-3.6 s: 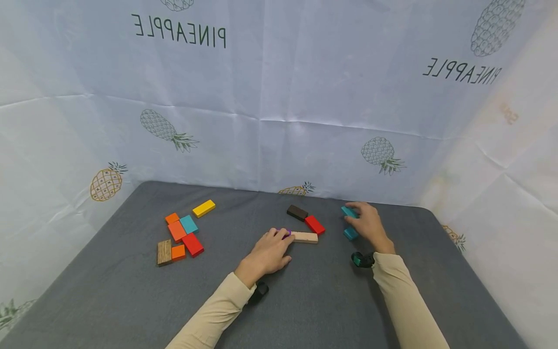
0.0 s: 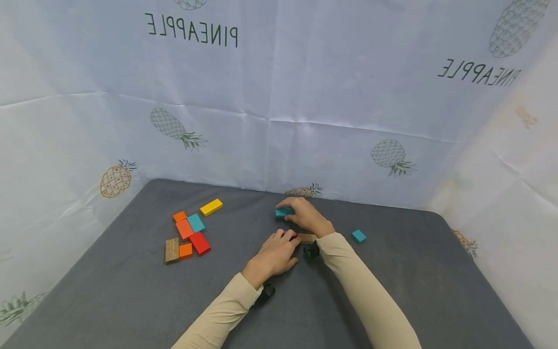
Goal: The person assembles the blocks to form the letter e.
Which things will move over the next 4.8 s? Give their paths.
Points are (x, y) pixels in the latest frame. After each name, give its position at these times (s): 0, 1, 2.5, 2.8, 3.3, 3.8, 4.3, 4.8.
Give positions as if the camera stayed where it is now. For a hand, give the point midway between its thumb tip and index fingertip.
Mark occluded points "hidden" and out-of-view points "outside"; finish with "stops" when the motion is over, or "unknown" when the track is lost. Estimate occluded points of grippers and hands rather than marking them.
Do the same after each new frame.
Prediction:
right hand: (280, 214) (286, 216) (286, 211) (287, 210) (304, 208) (308, 217) stops

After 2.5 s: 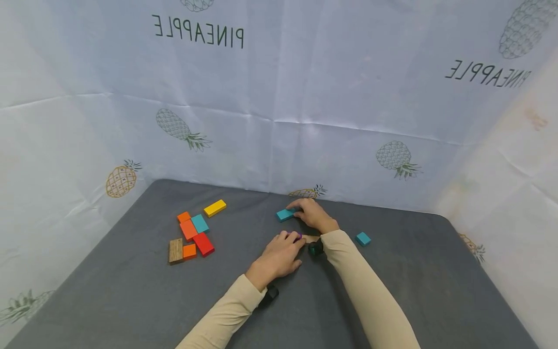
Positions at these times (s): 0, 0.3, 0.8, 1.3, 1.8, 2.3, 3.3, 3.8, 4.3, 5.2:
right hand: (290, 213) (291, 211) (309, 210) (312, 219) (314, 220) (315, 221) (292, 212) (292, 213) (294, 212) (319, 218)

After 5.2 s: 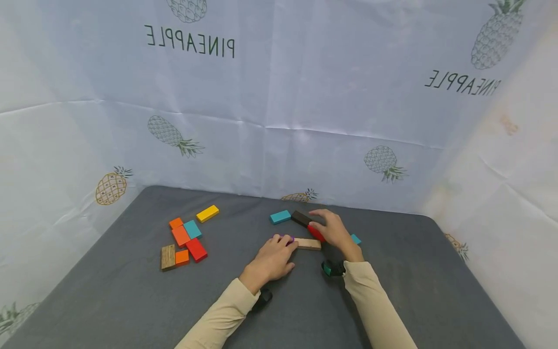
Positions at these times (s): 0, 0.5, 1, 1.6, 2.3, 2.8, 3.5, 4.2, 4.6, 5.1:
left hand: (297, 258) (297, 257) (296, 257) (296, 257) (293, 249) (276, 246) (248, 242) (223, 248) (210, 257) (205, 259)
right hand: (310, 221) (316, 232) (315, 238) stops

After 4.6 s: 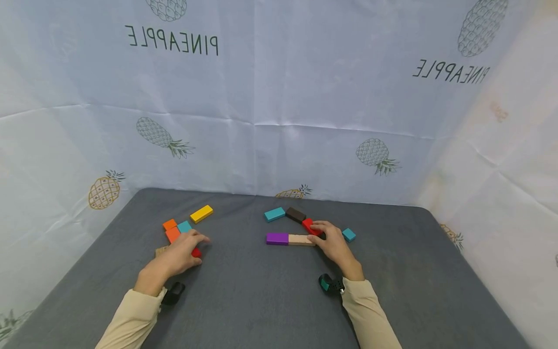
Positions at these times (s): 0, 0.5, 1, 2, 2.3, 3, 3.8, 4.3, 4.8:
red block: (193, 250) (193, 251) (195, 250) (213, 245) (219, 246) (232, 240) (245, 233) (252, 230) (258, 227)
left hand: (203, 257) (198, 259) (200, 259) (215, 250) (220, 250) (234, 245) (245, 238) (253, 235) (259, 231)

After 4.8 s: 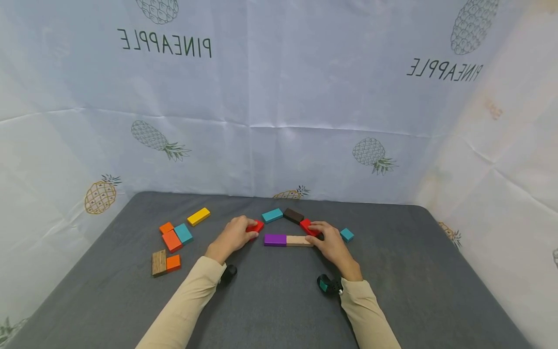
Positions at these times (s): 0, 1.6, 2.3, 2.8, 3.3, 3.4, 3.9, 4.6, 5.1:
left hand: (256, 232) (259, 229) (258, 229) (257, 228) (238, 223) (233, 222) (220, 219) (209, 221) (211, 224)

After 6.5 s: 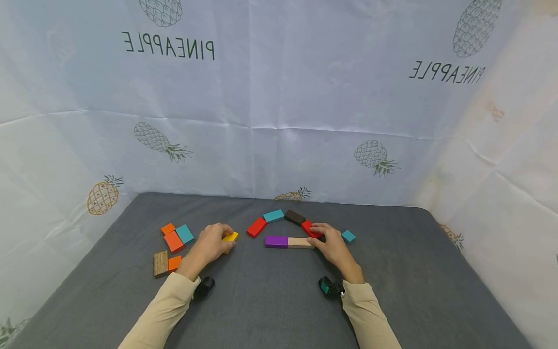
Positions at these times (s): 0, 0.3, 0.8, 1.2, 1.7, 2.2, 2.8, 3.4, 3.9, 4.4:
yellow block: (228, 238) (234, 243) (245, 248) stops
left hand: (232, 242) (237, 245) (244, 248) (247, 247) (248, 246) (248, 242) stops

